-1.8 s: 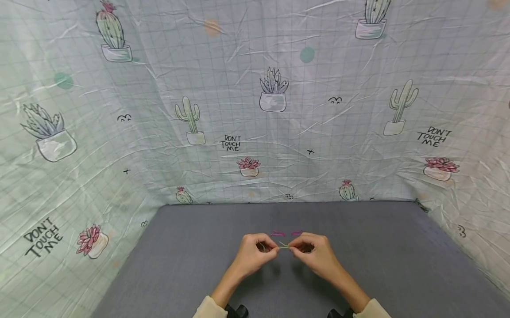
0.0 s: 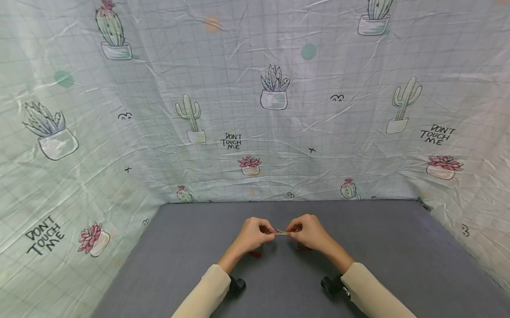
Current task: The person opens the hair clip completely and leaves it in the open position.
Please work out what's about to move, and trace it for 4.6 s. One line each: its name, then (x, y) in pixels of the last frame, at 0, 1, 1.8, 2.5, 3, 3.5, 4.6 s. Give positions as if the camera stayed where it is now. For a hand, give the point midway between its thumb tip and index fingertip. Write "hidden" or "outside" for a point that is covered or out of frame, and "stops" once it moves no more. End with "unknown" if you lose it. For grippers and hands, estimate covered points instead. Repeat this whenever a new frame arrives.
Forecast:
left hand: (274, 237) (273, 243) (272, 243) (259, 237) (247, 247) (245, 252) (246, 248)
right hand: (286, 235) (284, 241) (284, 241) (277, 234) (258, 250) (256, 258) (256, 252)

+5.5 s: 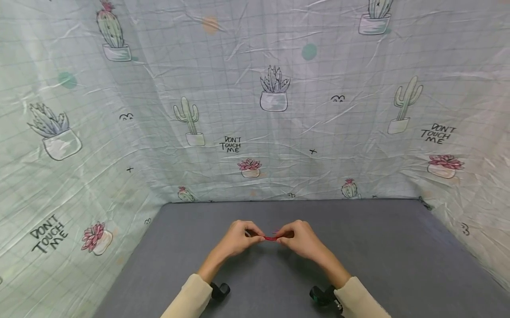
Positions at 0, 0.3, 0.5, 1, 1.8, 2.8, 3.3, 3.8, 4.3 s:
red hair clip: (270, 238) (279, 237) (284, 239) (291, 243) (291, 244) (291, 246) (290, 244) stops
left hand: (263, 240) (271, 240) (277, 241) (284, 244) (285, 245) (284, 248) (283, 248) (280, 245) (279, 245)
right hand: (274, 239) (282, 239) (287, 240) (294, 244) stops

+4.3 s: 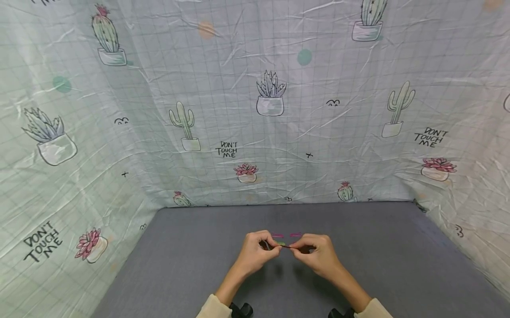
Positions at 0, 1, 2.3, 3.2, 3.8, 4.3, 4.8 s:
left hand: (277, 250) (279, 250) (280, 251) (281, 252) (278, 251) (274, 252) (273, 260)

